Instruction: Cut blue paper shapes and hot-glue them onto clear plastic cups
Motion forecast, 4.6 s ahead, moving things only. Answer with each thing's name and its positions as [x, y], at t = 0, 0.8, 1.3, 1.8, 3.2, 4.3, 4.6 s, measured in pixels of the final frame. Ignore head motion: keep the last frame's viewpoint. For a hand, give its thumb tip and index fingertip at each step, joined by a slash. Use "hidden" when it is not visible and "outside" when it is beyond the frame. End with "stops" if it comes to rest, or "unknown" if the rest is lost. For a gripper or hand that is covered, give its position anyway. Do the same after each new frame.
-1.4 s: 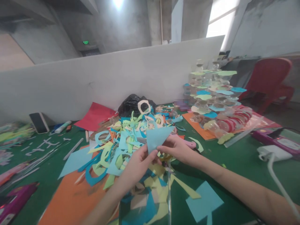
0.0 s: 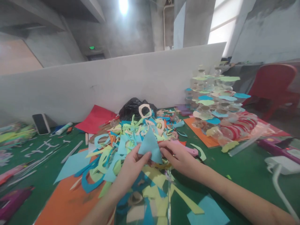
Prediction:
light blue paper piece: [150, 146] [154, 151] [153, 149] [154, 149] [159, 153] [159, 155] [159, 156]
left hand: [153, 151]/[151, 149] [152, 149]/[154, 147] [156, 155]/[156, 158] [151, 152]/[152, 162] [160, 160]/[159, 167] [159, 155]/[159, 163] [160, 156]/[160, 162]
right hand: [161, 149]/[158, 151] [163, 154]/[152, 151] [159, 152]/[157, 157] [156, 152]/[161, 157] [157, 149]/[160, 154] stops

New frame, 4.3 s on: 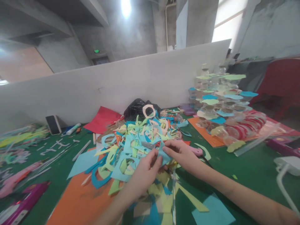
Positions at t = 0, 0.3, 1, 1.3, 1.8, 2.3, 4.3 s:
light blue paper piece: [163, 154] [163, 155] [162, 147] [161, 144] [143, 139] [117, 131] [129, 132]
scissors with red and yellow handles: [157, 151] [157, 151] [157, 151] [157, 151] [157, 151] [159, 136] [172, 137]
left hand: [163, 154]/[163, 162] [164, 155]/[164, 160] [160, 151]/[160, 157] [160, 150]/[158, 154] [143, 143]/[142, 146] [120, 136]/[120, 141] [130, 138]/[128, 138]
right hand: [161, 147]/[165, 154] [162, 147]/[165, 153] [156, 159]/[165, 166] [162, 151]/[169, 162] [160, 153]/[158, 150] [166, 145]/[163, 141] [166, 139]/[169, 137]

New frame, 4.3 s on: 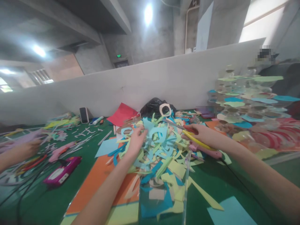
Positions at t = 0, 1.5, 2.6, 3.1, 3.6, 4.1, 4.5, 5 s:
light blue paper piece: [148, 124] [146, 120] [152, 124] [153, 124] [156, 127] [158, 127] [159, 127] [159, 129]
scissors with red and yellow handles: [188, 134] [180, 142] [177, 144] stops
left hand: [148, 129]/[146, 130] [151, 127]/[148, 129] [160, 131]/[156, 136] [158, 130]/[156, 135] [161, 133]/[158, 138] [162, 132]/[159, 138] [160, 132]/[159, 137] [157, 131]/[156, 137]
right hand: [183, 135]/[185, 134] [171, 148]/[183, 152] [170, 149]/[178, 153] [169, 148]/[180, 151] [169, 150]/[180, 152] [170, 149]/[178, 152] [170, 150]/[179, 153] [168, 148]/[179, 153]

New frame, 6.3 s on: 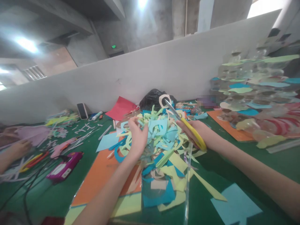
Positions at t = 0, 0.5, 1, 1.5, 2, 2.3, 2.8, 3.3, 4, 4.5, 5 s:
light blue paper piece: [142, 125] [161, 126] [154, 124] [160, 125] [163, 126] [163, 129] [166, 130] [159, 129] [160, 126] [160, 126] [148, 123]
scissors with red and yellow handles: [185, 122] [184, 124] [170, 132] [173, 135] stops
left hand: [148, 124]/[141, 119] [168, 134]/[170, 133] [154, 121]/[152, 124] [165, 127]/[160, 132] [167, 130]/[167, 134] [168, 131]/[167, 133] [163, 127]/[163, 127] [155, 125]/[152, 121] [158, 123]/[156, 123] [158, 123]/[156, 123] [148, 120]/[145, 119]
right hand: [174, 122]/[184, 134] [174, 126]/[182, 133] [172, 133]/[170, 130] [165, 140]/[163, 127] [167, 137]/[166, 129] [167, 137]/[166, 132] [175, 124]/[178, 133] [187, 108]/[187, 104] [191, 110]/[191, 105] [193, 103]/[192, 99] [173, 146]/[171, 148]

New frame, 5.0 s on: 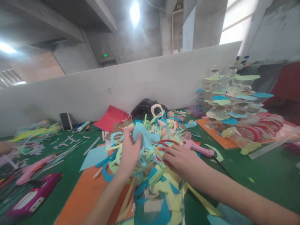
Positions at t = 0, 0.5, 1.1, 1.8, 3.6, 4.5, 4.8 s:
light blue paper piece: [142, 135] [152, 143] [153, 143] [155, 143] hidden hidden hidden
pink hot glue gun: [194, 146] [194, 146] [194, 146] [194, 146] [192, 139] stops
clear plastic cup with red rim: [163, 152] [166, 159] [167, 164] [169, 162] [160, 138] stops
left hand: [142, 133]/[138, 131] [153, 144]/[150, 133] [152, 146]/[148, 132] [176, 171]/[173, 162] [156, 136]/[158, 139] [155, 136]/[161, 138] [156, 136]/[161, 139]
right hand: [167, 159]/[166, 161] [169, 175]/[166, 170] [177, 168]/[170, 171] [199, 151]/[199, 147] [188, 143]/[189, 151] [185, 148]/[200, 165] [186, 147]/[199, 164]

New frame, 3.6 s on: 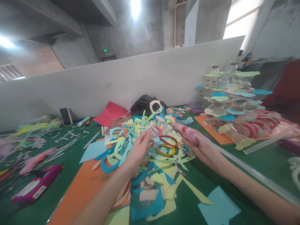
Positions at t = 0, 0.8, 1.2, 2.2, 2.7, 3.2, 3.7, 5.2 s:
clear plastic cup with red rim: [156, 133] [156, 134] [156, 133] [157, 133] [161, 137] [161, 137] [161, 136] [157, 130]
left hand: [152, 131]/[155, 134] [151, 130]/[157, 133] [152, 131]/[157, 134] [152, 130]/[157, 134] [156, 134]/[161, 139] [157, 133]/[162, 137] [157, 133]/[161, 136] [153, 132]/[153, 129]
right hand: [184, 137]/[184, 145] [180, 142]/[194, 159] [181, 141]/[193, 158] [184, 138]/[193, 154] [181, 140]/[192, 154] [183, 139]/[191, 153] [183, 139]/[189, 151] [184, 138]/[187, 149]

